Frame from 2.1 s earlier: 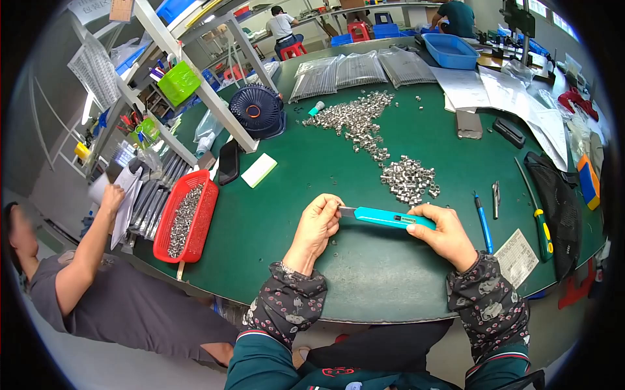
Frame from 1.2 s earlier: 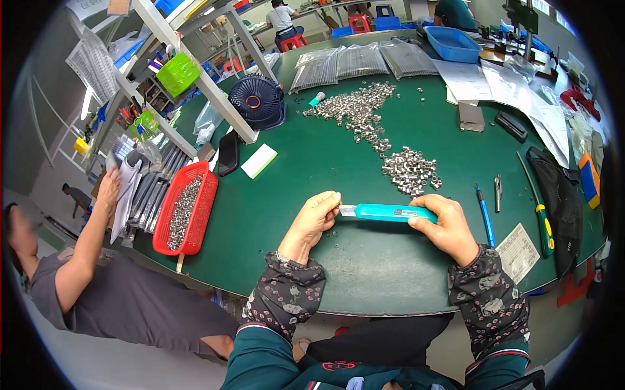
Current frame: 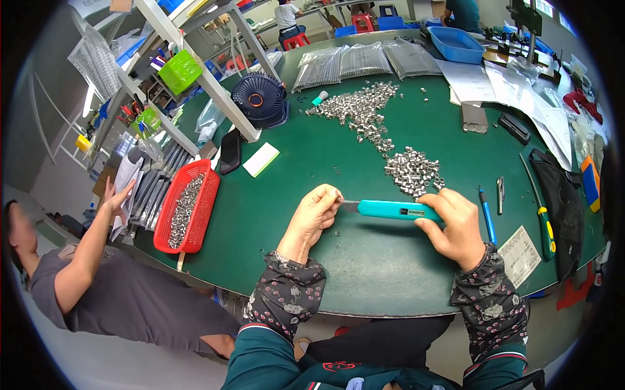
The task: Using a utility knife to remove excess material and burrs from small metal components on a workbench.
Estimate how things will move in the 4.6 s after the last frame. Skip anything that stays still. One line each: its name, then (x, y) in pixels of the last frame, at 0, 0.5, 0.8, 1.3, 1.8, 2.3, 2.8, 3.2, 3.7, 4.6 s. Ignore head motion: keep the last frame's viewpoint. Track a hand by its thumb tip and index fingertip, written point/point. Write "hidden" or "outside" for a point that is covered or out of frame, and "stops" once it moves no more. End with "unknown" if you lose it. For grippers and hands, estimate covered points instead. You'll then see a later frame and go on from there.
teal utility knife: (393, 210) (391, 209) (391, 209) (392, 205) (401, 198) (397, 195) (391, 207) (390, 209) (389, 208) (396, 196)
small metal component: (340, 200) (339, 191) (340, 194) (340, 196) (331, 186) (335, 187) stops
left hand: (336, 193)/(339, 202) (336, 193)/(339, 185) (337, 194)/(340, 188) (335, 195)/(342, 190) (326, 186)/(332, 182) (332, 189)/(335, 181) (333, 191)/(340, 184) (335, 189)/(343, 190) stops
right hand: (421, 222)/(426, 205) (415, 219)/(416, 217) (415, 219)/(418, 216) (417, 216)/(425, 203) (421, 220)/(423, 203) (417, 216)/(423, 199) (413, 222)/(416, 209) (411, 225)/(417, 211) (411, 225)/(416, 207) (415, 219)/(424, 203)

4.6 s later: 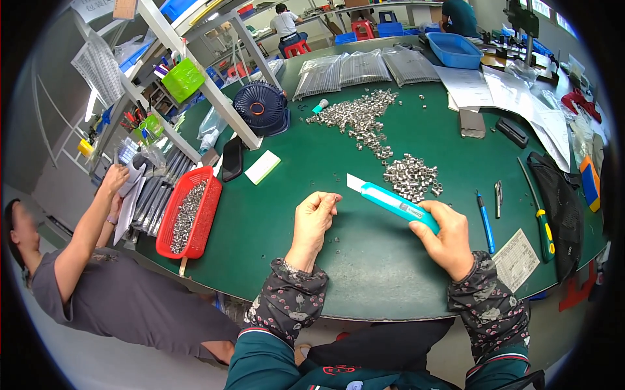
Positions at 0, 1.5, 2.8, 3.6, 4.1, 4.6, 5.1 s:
teal utility knife: (394, 203) (398, 204) (389, 217) (388, 218) (396, 199) (410, 184) (420, 173)
left hand: (332, 196)/(339, 200) (328, 193)/(338, 193) (336, 199)/(340, 195) (334, 198)/(339, 194) (330, 198)/(337, 197) (332, 197)/(338, 198) (400, 212)/(398, 205)
right hand: (412, 224)/(421, 209) (418, 222)/(422, 204) (408, 233)/(410, 225) (407, 233)/(409, 223) (416, 223)/(424, 207) (427, 208)/(434, 192) (434, 200)/(443, 184)

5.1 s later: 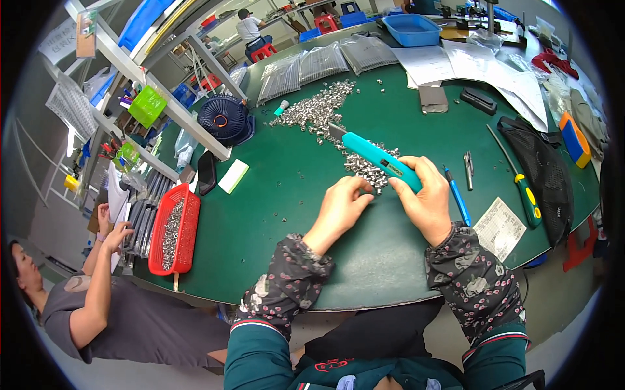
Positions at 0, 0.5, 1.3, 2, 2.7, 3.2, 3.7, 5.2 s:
teal utility knife: (377, 157) (374, 161) (352, 203) (357, 196) (358, 202) (356, 203) (355, 195) (355, 198)
small metal component: hidden (366, 190) (299, 193) stops
left hand: (369, 198)/(365, 192) (363, 193)/(362, 190) (293, 192)/(300, 188) (295, 192)/(301, 186) (299, 194)/(301, 188) (304, 198)/(307, 192) (298, 196)/(302, 190) (299, 197)/(301, 190)
right hand: (395, 181)/(402, 165) (393, 183)/(398, 166) (375, 215)/(376, 203) (379, 213)/(379, 197) stops

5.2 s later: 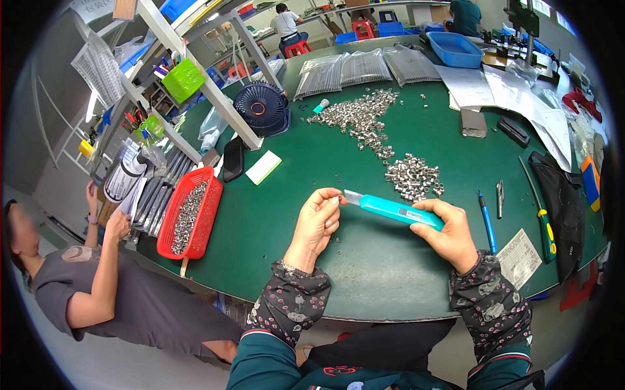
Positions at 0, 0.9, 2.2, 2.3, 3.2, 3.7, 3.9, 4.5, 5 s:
teal utility knife: (394, 210) (391, 218) (423, 177) (424, 175) (409, 191) (389, 218) stops
left hand: (335, 200)/(338, 193) (334, 197)/(342, 203) (354, 195)/(353, 195) (378, 195)/(376, 191) (333, 199)/(334, 198) (334, 202)/(338, 197) (335, 202)/(338, 198) (333, 201)/(338, 203) (332, 200)/(339, 207)
right hand: (414, 229)/(418, 209) (411, 232)/(414, 216) (437, 202)/(446, 183) (437, 201)/(446, 182) (425, 212)/(433, 192) (411, 231)/(410, 221) (410, 232)/(409, 223) (410, 231)/(413, 218) (410, 232)/(415, 216)

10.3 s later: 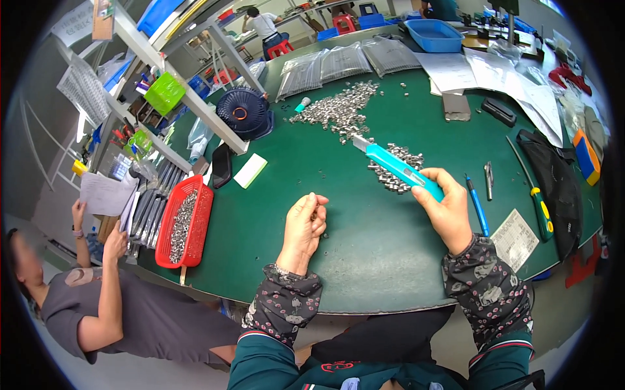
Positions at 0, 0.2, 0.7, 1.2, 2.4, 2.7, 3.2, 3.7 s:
teal utility knife: (399, 169) (409, 163) (405, 162) (400, 171) (375, 210) (378, 201) (377, 208) (378, 208)
small metal component: hidden hidden hidden (339, 198) (328, 201) stops
left hand: (311, 196)/(322, 201) (334, 187)/(339, 190) (398, 195)/(396, 188) (333, 199)/(334, 196) (324, 201)/(327, 196) (320, 201)/(323, 194) (321, 200)/(324, 193) (325, 202)/(328, 195)
right hand: (415, 190)/(421, 177) (422, 186)/(429, 173) (419, 184)/(426, 172) (418, 189)/(423, 178) (398, 222)/(401, 205) (400, 217)/(404, 199) (398, 222)/(401, 204) (399, 222)/(401, 205)

